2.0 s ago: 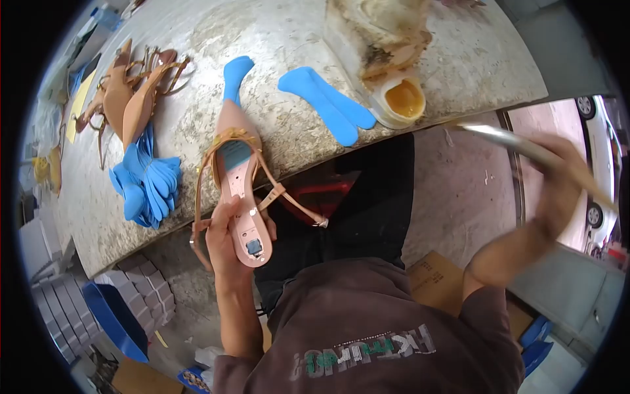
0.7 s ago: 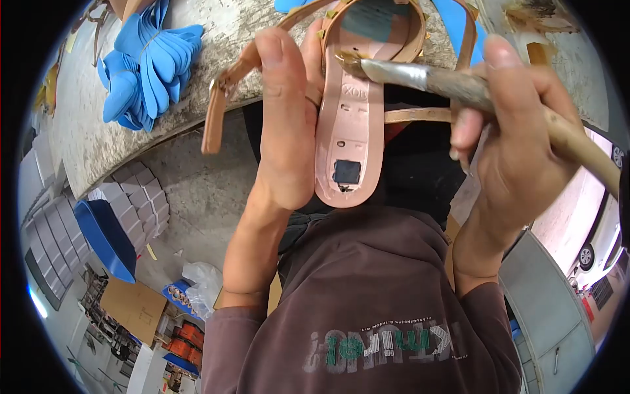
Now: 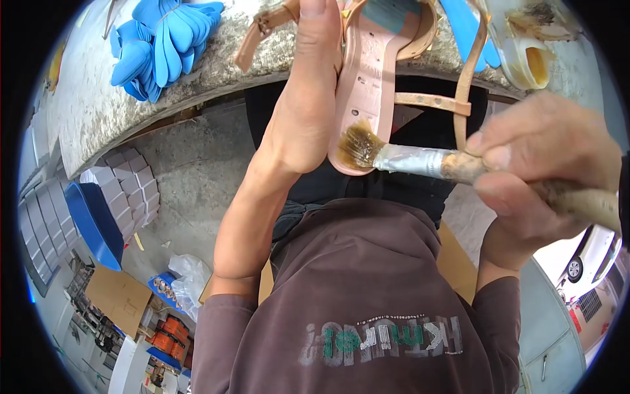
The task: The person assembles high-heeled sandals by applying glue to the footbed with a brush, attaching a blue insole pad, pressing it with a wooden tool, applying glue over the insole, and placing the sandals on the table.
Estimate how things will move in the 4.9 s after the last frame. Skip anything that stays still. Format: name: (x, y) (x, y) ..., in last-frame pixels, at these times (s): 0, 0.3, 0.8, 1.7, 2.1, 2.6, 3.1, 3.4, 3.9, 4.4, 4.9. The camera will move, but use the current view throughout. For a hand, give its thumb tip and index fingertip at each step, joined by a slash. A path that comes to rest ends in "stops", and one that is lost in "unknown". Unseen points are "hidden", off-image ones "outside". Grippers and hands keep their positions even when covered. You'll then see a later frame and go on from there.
wooden-handled glue brush: (487, 171) (521, 125) (477, 183) (441, 223) (443, 243) hidden hidden hidden (385, 12) (375, 12) (377, 103)
pink studded high-heeled sandal: (372, 64) (377, 55) (368, 45) (359, 57) (348, 54) (163, 78) (247, 61) (376, 47) (361, 57) (362, 60) (370, 56)
blue insole pad: outside outside outside outside outside outside outside hidden (366, 94) (361, 88) (363, 84)
left hand: outside/(383, 6) outside (267, 41)/(327, 17) (270, 41)/(319, 29) (269, 27)/(350, 11) (96, 161)/(151, 67) (158, 118)/(232, 41) (319, 34)/(386, 62) (308, 64)/(378, 80) (364, 148)/(375, 101) (369, 139)/(380, 108)
right hand: (474, 180)/(505, 157) (481, 167)/(496, 125) (456, 209)/(485, 176) (440, 240)/(458, 229) (470, 271)/(471, 248) outside unknown

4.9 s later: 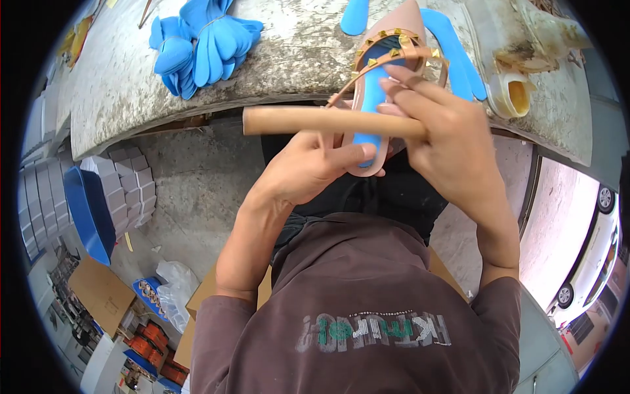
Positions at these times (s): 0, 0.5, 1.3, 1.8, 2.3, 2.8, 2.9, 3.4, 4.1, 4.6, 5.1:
wooden-handled glue brush: (384, 125) (401, 94) (611, 219) (481, 127) (440, 181) (492, 140) (493, 164) (573, 263) (593, 148) (584, 164) (581, 171)
pink studded high-heeled sandal: (382, 89) (383, 94) (384, 88) (385, 89) (379, 96) (396, 95) (393, 92) (444, 65) (582, 114) stops
blue insole pad: (372, 110) (375, 119) (372, 109) (380, 115) (374, 106) (392, 119) (390, 112) (450, 113) (583, 125) (588, 132) (588, 132)
left hand: (376, 152)/(385, 129) (368, 117)/(386, 110) (341, 78)/(379, 89) (337, 59)/(384, 69) (313, 53)/(365, 60) (353, 63)/(388, 52) (351, 56)/(385, 59) (409, 147)/(400, 50) unknown
right hand: (412, 110)/(395, 79) (438, 110)/(416, 84) (613, 216)/(609, 200) (450, 75)/(446, 85) (466, 169)/(447, 175) (478, 88)/(465, 113) (523, 121)/(500, 154) (568, 220)/(562, 195) (584, 135)/(583, 132) (571, 156)/(576, 156) (571, 159)/(579, 158)

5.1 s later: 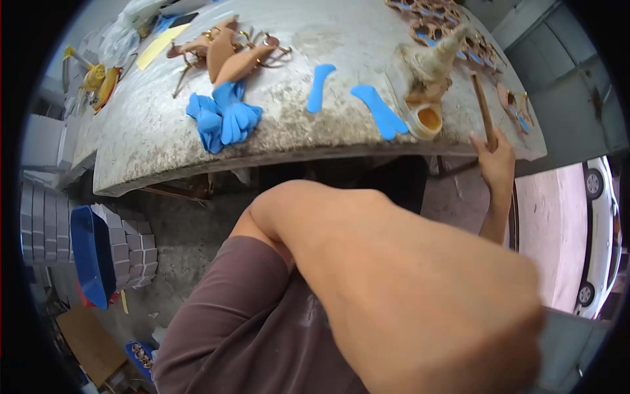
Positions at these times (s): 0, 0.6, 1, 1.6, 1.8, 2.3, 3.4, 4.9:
wooden-handled glue brush: (490, 138) (469, 179) (409, 119) (421, 123) (347, 70) (358, 85) (539, 148) (375, 163)
pink studded high-heeled sandal: (242, 63) (247, 58) (293, 89) (310, 82) (307, 81) (328, 133) (331, 143) hidden
left hand: outside/(534, 368) (253, 64)/(252, 48) (303, 80)/(307, 77) (332, 107)/(324, 104) (319, 91)/(312, 86) (329, 143)/(340, 146) (328, 139)/(326, 135) unknown
right hand: (475, 134)/(486, 131) (449, 169)/(448, 165) (393, 125)/(387, 122) (408, 120)/(407, 112) (350, 75)/(344, 58) (361, 83)/(359, 72) (533, 143)/(525, 142) (384, 149)/(382, 162)

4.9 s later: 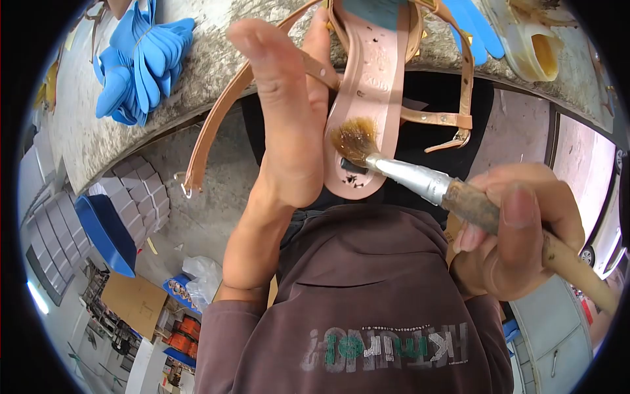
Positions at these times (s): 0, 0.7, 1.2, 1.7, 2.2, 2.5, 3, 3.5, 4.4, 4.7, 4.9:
wooden-handled glue brush: (482, 210) (571, 134) (461, 155) (483, 200) (488, 256) hidden outside (439, 40) (398, 81) (398, 67) (465, 30)
pink studded high-heeled sandal: hidden (377, 70) (367, 43) (361, 58) (353, 62) (325, 20) (373, 38) (368, 50) (368, 49) (370, 44) (373, 38)
blue insole pad: (467, 30) (467, 30) (467, 30) (467, 30) (467, 30) (467, 30) outside (377, 94) (379, 103) (380, 98) (380, 84)
right hand: (526, 198)/(496, 198) (516, 164)/(535, 123) (412, 70)/(431, 50) (458, 165)/(474, 162) (485, 226)/(482, 219) unknown

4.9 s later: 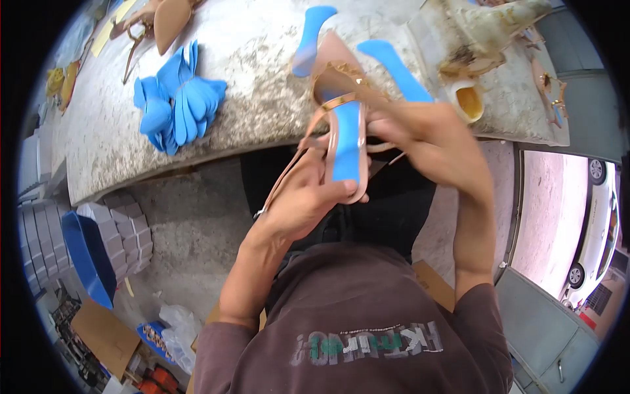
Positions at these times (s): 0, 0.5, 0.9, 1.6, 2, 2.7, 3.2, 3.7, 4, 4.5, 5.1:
wooden-handled glue brush: (389, 106) (575, 173) (533, 169) (405, 159) (417, 165) (439, 184) (562, 265) (558, 132) (561, 115) (559, 140) (510, 175)
pink studded high-heeled sandal: (343, 116) (342, 116) (351, 121) (343, 133) (346, 136) (350, 125) (581, 120) (529, 95) (540, 87) stops
blue insole pad: (346, 143) (348, 137) (358, 148) (339, 154) (343, 153) (353, 157) (580, 158) (539, 113) (547, 101) (551, 107) (551, 107)
left hand: (362, 183)/(357, 137) (310, 109)/(349, 119) (303, 117)/(351, 106) (269, 131)/(328, 112) (277, 129)/(331, 117) (293, 130)/(338, 114) (552, 268)/(568, 185) unknown
right hand: (381, 126)/(382, 124) (583, 158)/(565, 141) (558, 178)/(535, 161) (382, 127)/(384, 127) (434, 128)/(409, 133) (407, 134)/(407, 145) (546, 210)/(564, 195) (543, 129)/(545, 137) (549, 108)/(551, 121) (545, 138)/(551, 144) (497, 160)/(506, 159)

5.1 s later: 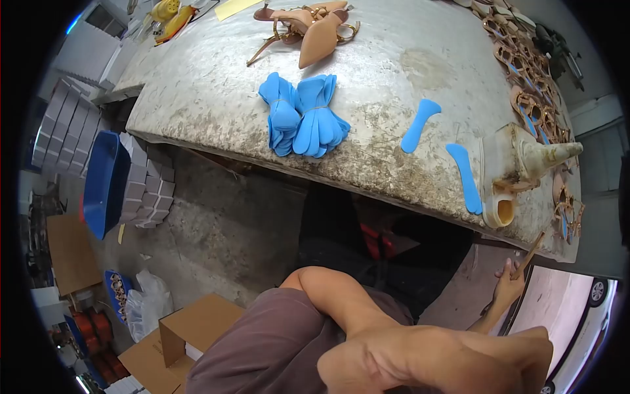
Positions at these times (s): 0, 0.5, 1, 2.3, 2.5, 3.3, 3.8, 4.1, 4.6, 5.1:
wooden-handled glue brush: (517, 274) (515, 277) (515, 277) (414, 149) (428, 134) (554, 257) (544, 268) (489, 243) (479, 222) (465, 245)
pink studded high-heeled sandal: (320, 39) (320, 39) (324, 26) (399, 160) (404, 158) (404, 198) (423, 207) (431, 213) (421, 213) (422, 209)
left hand: (366, 363)/(536, 367) (407, 72)/(513, 135) (345, 26)/(334, 16) (397, 175)/(395, 164) (399, 172)/(407, 161) (417, 215)/(422, 202) (421, 193)/(435, 201) (427, 185)/(449, 200) (426, 185)/(435, 193) (429, 178)/(434, 173)
right hand: (510, 259)/(517, 261) (510, 262)/(516, 265) (510, 266)/(512, 268) (419, 147)/(408, 136) (433, 132)/(423, 124) (549, 234)/(538, 234) (560, 271)/(554, 267) (485, 223)/(481, 226) (470, 197)/(464, 208) (481, 232)/(470, 240)

